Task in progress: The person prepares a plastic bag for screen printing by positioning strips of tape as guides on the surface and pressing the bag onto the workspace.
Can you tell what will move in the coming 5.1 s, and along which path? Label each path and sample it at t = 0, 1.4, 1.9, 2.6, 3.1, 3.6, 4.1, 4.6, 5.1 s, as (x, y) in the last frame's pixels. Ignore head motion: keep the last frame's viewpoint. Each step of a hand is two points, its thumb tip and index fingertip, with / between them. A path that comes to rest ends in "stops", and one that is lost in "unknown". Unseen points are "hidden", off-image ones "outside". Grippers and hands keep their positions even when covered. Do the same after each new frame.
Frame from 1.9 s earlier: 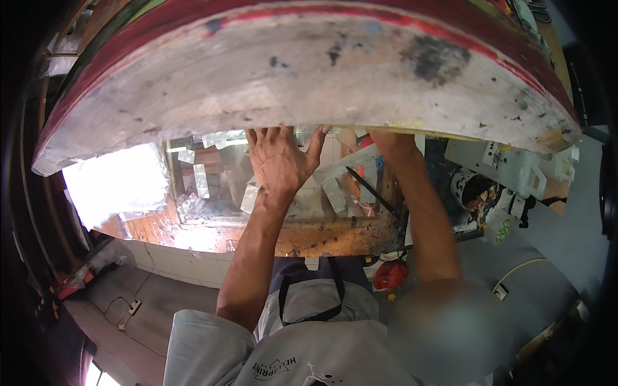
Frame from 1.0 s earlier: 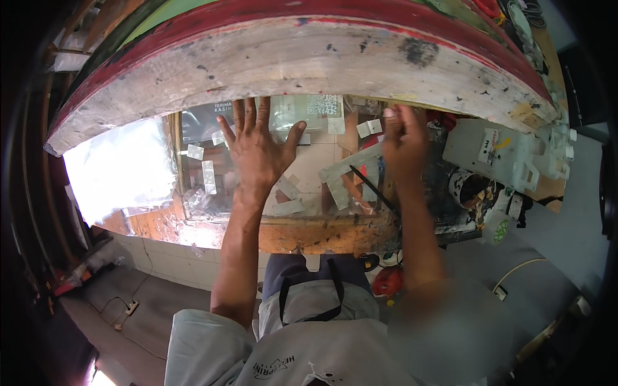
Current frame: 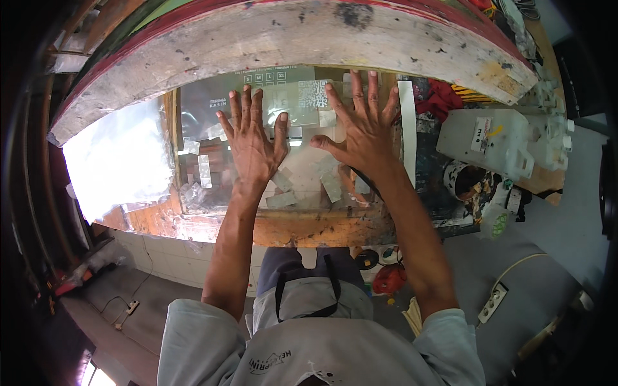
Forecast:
wooden screen printing frame with green mesh: (304, 19) (304, 19) (304, 19) (304, 19) (304, 19) (304, 19) (304, 19) (304, 19) (206, 18)
long white paper strip: (408, 145) (408, 145) (408, 145) (408, 145) (422, 157) (417, 173) (425, 147) (423, 152) (422, 157)
left hand: (283, 117)/(257, 89) (305, 120)/(273, 93) (306, 125)/(269, 95) (285, 137)/(239, 109) (289, 172)/(271, 140) (304, 166)/(296, 131) (306, 172)/(294, 140) (308, 171)/(291, 136) (307, 158)/(287, 120)
right hand: (310, 144)/(332, 86) (388, 122)/(389, 107) (386, 122)/(388, 107) (409, 141)/(425, 129) (423, 146)/(434, 144) (405, 168)/(416, 164) (411, 136)/(432, 129) (395, 140)/(412, 121) (522, 85)/(522, 73)

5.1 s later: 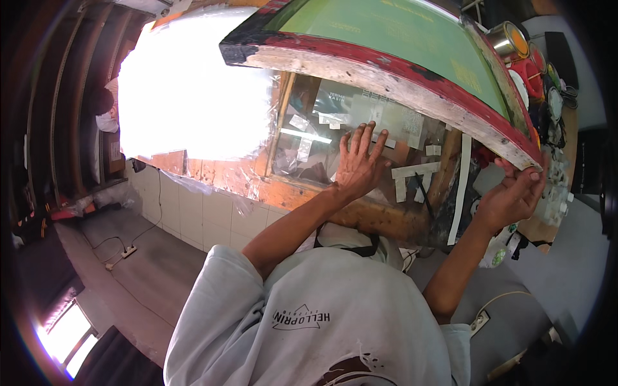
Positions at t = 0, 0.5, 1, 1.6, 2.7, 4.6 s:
wooden screen printing frame with green mesh: (386, 43) (435, 27) (454, 6) outside outside hidden
long white paper strip: (463, 188) (463, 188) (463, 188) (463, 188) (470, 143) (445, 73)
left hand: (386, 163)/(385, 131) (385, 138)/(370, 99) (386, 142)/(370, 100) (377, 77)/(320, 16) outside unknown
right hand: (536, 168)/(541, 158) (567, 137)/(560, 128) (582, 114)/(573, 109) (591, 126)/(577, 114) (469, 152)/(471, 146) (442, 80)/(445, 71)

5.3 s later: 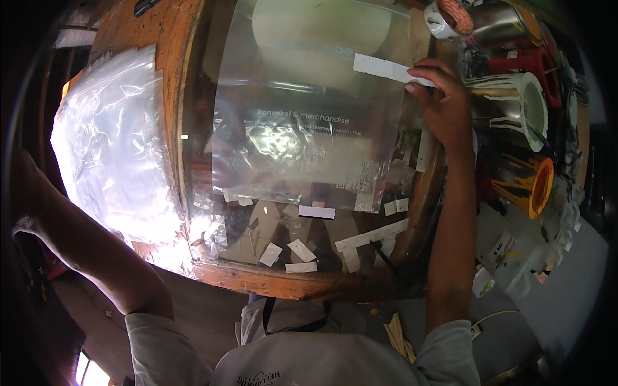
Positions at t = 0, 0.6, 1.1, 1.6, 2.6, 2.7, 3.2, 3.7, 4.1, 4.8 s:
long white paper strip: (408, 74) (405, 72) (408, 72) (415, 71) (436, 78) (435, 77) (405, 72) (424, 75) (442, 80) (431, 77)
black pen: (387, 262) (387, 262) (387, 262) (387, 262) (462, 240) (478, 218) (467, 96) (453, 93) (464, 105) (462, 92)
right hand: (411, 88)/(412, 73) (411, 91)/(411, 75) (409, 91)/(409, 76) (419, 94)/(420, 75) (450, 243)/(455, 230) (479, 218)/(474, 200) (418, 64)/(424, 63) (418, 83)/(423, 78) (422, 145)/(443, 105) (487, 79)/(457, 84)

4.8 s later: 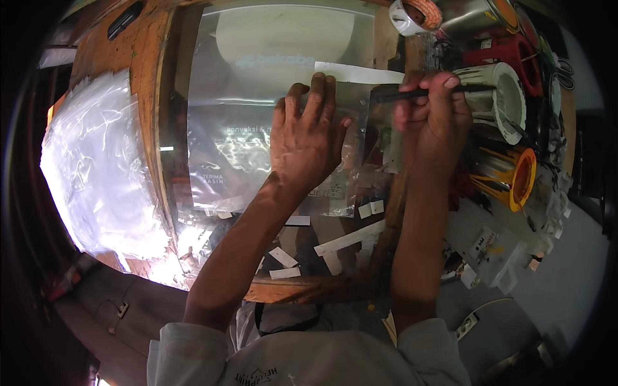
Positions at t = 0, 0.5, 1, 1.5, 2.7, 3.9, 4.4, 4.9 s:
long white paper strip: (396, 78) (366, 76) (379, 78) hidden hidden (399, 77) (268, 49) (265, 49)
black pen: (425, 93) (423, 88) (430, 89) (429, 83) (427, 82) (401, 59) (246, 30) (243, 30)
right hand: (453, 76)/(422, 83) (384, 68)/(392, 62) (386, 82)/(391, 75) (383, 81)/(388, 78) (381, 79)/(386, 77) (409, 77)/(422, 59) (265, 42)/(270, 37) (266, 43)/(271, 41)

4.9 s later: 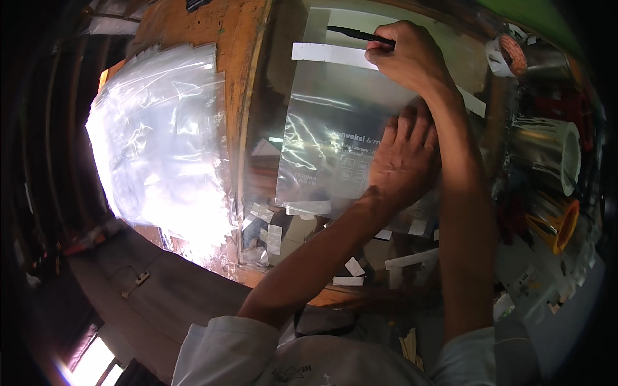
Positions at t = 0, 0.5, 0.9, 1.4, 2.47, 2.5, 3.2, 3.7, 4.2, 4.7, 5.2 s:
long white paper strip: (377, 60) (374, 59) (376, 60) (498, 168) (483, 212) (483, 212) (483, 212) (483, 201) (483, 203) (494, 188) (478, 104)
black pen: (362, 36) (367, 34) (367, 35) hidden (434, 192) (433, 190) (457, 211) (492, 203) (491, 202) (512, 200) (484, 88)
left hand: (434, 155)/(432, 113) (436, 156)/(435, 113) (438, 156)/(434, 110) (439, 149)/(433, 107) (430, 132)/(419, 89) (428, 128)/(414, 87) (298, 127)/(298, 78) (300, 129)/(297, 79) (300, 132)/(295, 77) stops
right hand: (375, 53)/(377, 52) (376, 53)/(382, 53) (379, 52)/(378, 52) (506, 171)/(516, 165) (441, 178)/(444, 167) (441, 177)/(444, 166) (459, 189)/(467, 181) (480, 208)/(497, 202) (479, 207)/(492, 205) (500, 189)/(502, 184) (480, 95)/(482, 86)

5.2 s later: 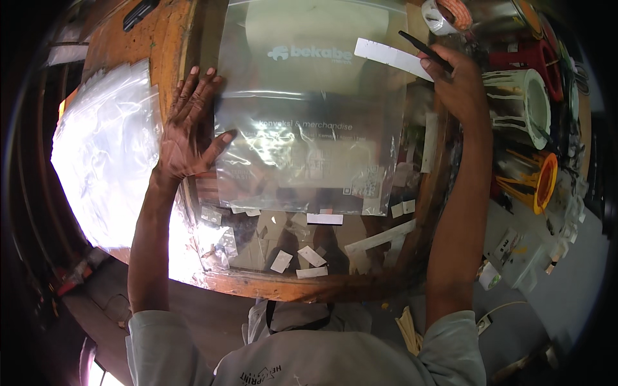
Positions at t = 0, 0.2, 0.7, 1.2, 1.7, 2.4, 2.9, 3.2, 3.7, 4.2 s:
black pen: (427, 51) (425, 48) (418, 46) stops
left hand: (233, 132)/(218, 75) (234, 130)/(219, 76) (232, 132)/(219, 76) (232, 133)/(219, 76) (234, 134)/(218, 77) (233, 135)/(217, 77) (234, 135)/(218, 77) (234, 135)/(215, 75) (331, 137)/(334, 89) (396, 109)/(382, 67)

